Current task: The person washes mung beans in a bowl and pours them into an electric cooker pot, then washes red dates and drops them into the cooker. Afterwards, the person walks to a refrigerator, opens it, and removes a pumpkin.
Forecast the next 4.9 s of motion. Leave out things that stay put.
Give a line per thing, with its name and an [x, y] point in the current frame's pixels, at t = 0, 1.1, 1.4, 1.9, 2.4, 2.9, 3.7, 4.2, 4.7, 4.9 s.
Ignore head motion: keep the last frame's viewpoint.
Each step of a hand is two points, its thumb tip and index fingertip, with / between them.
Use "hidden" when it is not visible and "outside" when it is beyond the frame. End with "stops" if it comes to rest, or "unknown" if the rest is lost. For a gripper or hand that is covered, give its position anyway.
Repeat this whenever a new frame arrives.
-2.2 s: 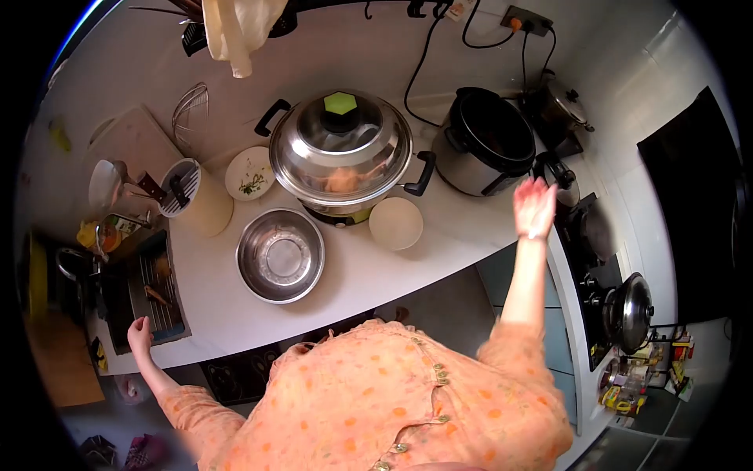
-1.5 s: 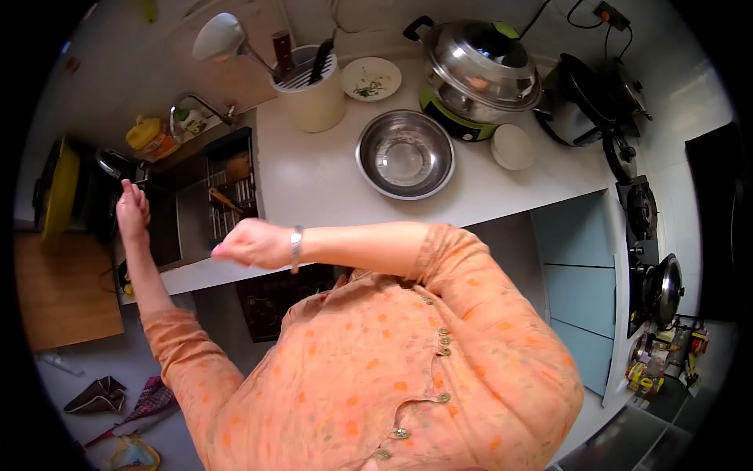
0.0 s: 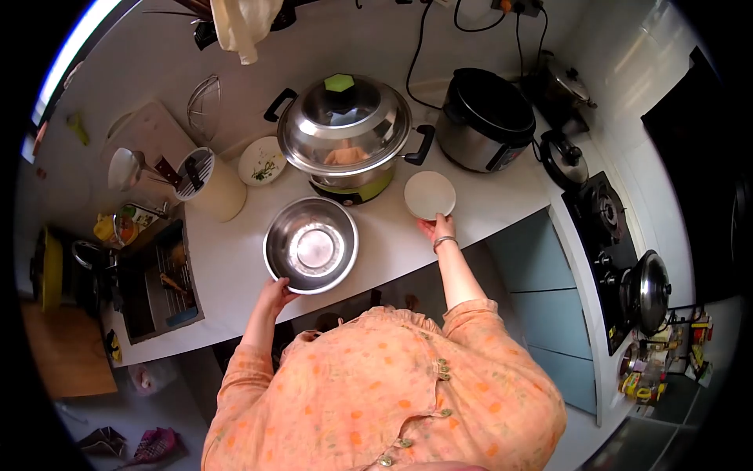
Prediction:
stainless steel bowl: [311, 245] [397, 243] [397, 243] hidden hidden hidden hidden hidden hidden hidden
small white bowl: [429, 195] [444, 184] [444, 184] hidden hidden hidden hidden hidden hidden hidden
left hand: [286, 276]/[289, 271] [359, 270]/[358, 267] [294, 291]/[298, 301] [124, 342]/[137, 341] [147, 367]/[147, 360] outside outside outside outside outside
right hand: [437, 212]/[438, 209] [483, 208]/[480, 211] [360, 231]/[356, 236] [137, 328]/[150, 336] [141, 319]/[135, 309] [139, 397]/[133, 394] outside outside outside outside

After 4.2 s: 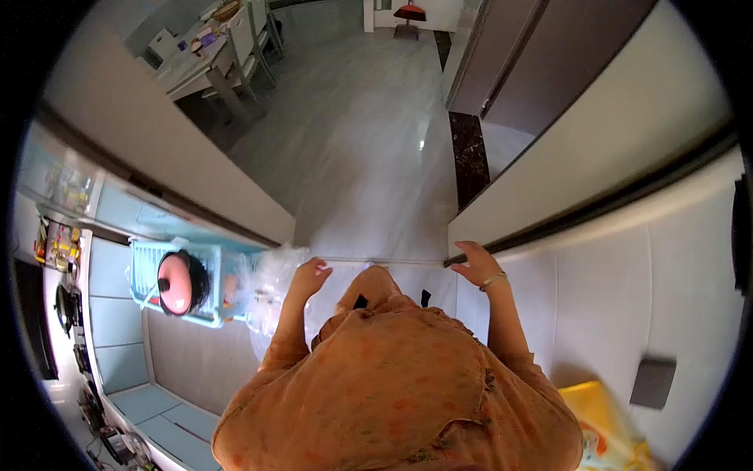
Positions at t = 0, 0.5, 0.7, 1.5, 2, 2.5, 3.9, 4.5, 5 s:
dark narrow refrigerator door: hidden hidden [647, 152] [647, 152] [647, 152] [647, 152] [647, 152] [647, 152] [678, 137]
left hand: [330, 271]/[323, 266] [345, 114]/[339, 113] [409, 84]/[404, 84] [402, 83]/[396, 82] [535, 77]/[532, 77] [557, 96]/[553, 94] [646, 132]/[643, 131] [680, 144]/[681, 144] [689, 152]/[690, 153]
right hand: [454, 268]/[458, 243] [451, 146]/[456, 137] [472, 126]/[476, 120] [523, 87]/[527, 89] [564, 131]/[567, 136] [620, 151]/[619, 154] [665, 188]/[664, 190] [660, 190]/[660, 192] [672, 202]/[671, 204]

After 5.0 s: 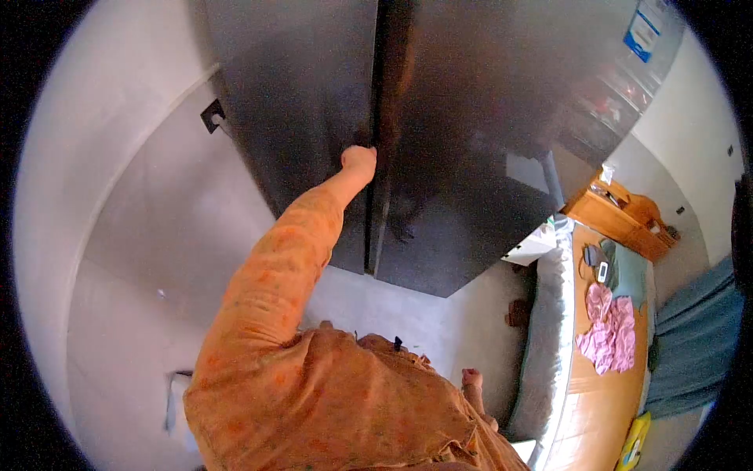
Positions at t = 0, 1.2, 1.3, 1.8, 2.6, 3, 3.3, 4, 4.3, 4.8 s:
dark narrow refrigerator door: [308, 124] [299, 87] [302, 97] [329, 172] [322, 172] [332, 177] [347, 157] stops
left hand: [365, 163]/[368, 149] [390, 164]/[389, 161] [379, 164]/[384, 152] [369, 171]/[374, 153] [368, 169]/[371, 153] [370, 176]/[371, 161] [409, 346]/[409, 338] [405, 435]/[409, 424] [396, 405]/[398, 394] [398, 454]/[403, 444]
right hand: [464, 368]/[464, 373] [460, 363]/[459, 368] [462, 369]/[461, 372] [434, 418]/[432, 420] [374, 428]/[372, 430] [366, 444]/[363, 444] outside outside outside outside

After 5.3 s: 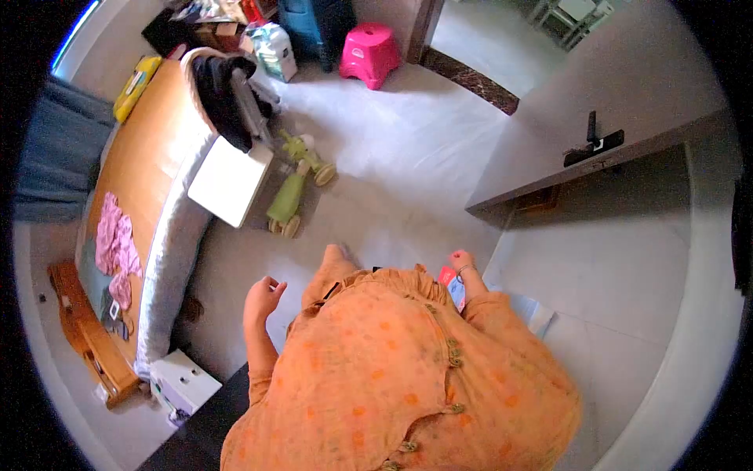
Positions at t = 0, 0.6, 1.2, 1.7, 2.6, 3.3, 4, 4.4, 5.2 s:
left hand: [283, 285]/[275, 289] [322, 122]/[312, 123] [423, 56]/[413, 53] [443, 18]/[432, 19] outside outside [447, 50]/[450, 61] [435, 104]/[441, 113] [430, 275]/[437, 281]
right hand: [448, 256]/[452, 256] [468, 188]/[471, 192] [479, 200]/[479, 207] [519, 73]/[519, 77] [533, 50]/[534, 51] [485, 27]/[489, 29] [406, 36]/[411, 35] [366, 59]/[363, 57] [297, 195]/[293, 190]

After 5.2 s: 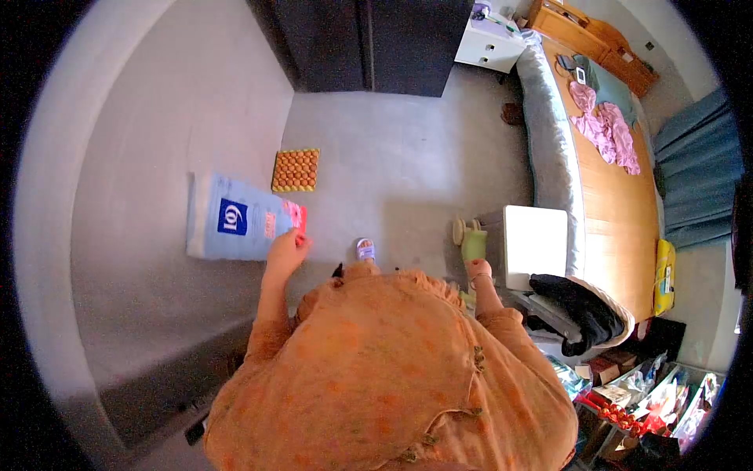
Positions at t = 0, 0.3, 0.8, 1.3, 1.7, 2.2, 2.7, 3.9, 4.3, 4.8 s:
left hand: [311, 242]/[302, 241] [315, 152]/[308, 151] [355, 101]/[347, 102] [399, 72]/[393, 70] [413, 53]/[411, 50] [427, 58]/[425, 55] [431, 71]/[430, 69] [455, 131]/[458, 126] [461, 149]/[465, 145] [427, 82]/[424, 78]
right hand: [465, 261]/[471, 264] [458, 211]/[462, 216] [473, 182]/[480, 190] [465, 219]/[464, 229] [423, 209]/[421, 218] [410, 229]/[407, 240] [430, 226]/[426, 236] [331, 256]/[325, 260] [353, 277]/[348, 283] [465, 258]/[462, 264]

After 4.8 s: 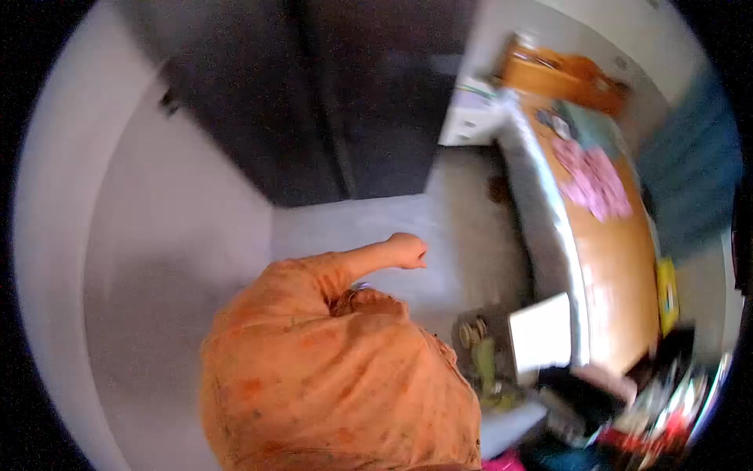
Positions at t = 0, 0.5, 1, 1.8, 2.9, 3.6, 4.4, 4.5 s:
dark narrow refrigerator door: [259, 100] [259, 100] [257, 81] [206, 97] [139, 141] [146, 139] stops
left hand: [422, 267]/[418, 258] [308, 144]/[305, 129] [307, 89]/[313, 80] [245, 117]/[232, 115] [168, 158]/[163, 164] [215, 74]/[213, 77] [269, 37]/[255, 39] [269, 37]/[253, 43]
right hand: [474, 390]/[471, 394] [464, 287]/[468, 290] [441, 256]/[444, 264] [352, 124]/[357, 125] [258, 56]/[262, 52] [277, 33]/[280, 43] [274, 31]/[268, 37] [274, 32]/[270, 41]

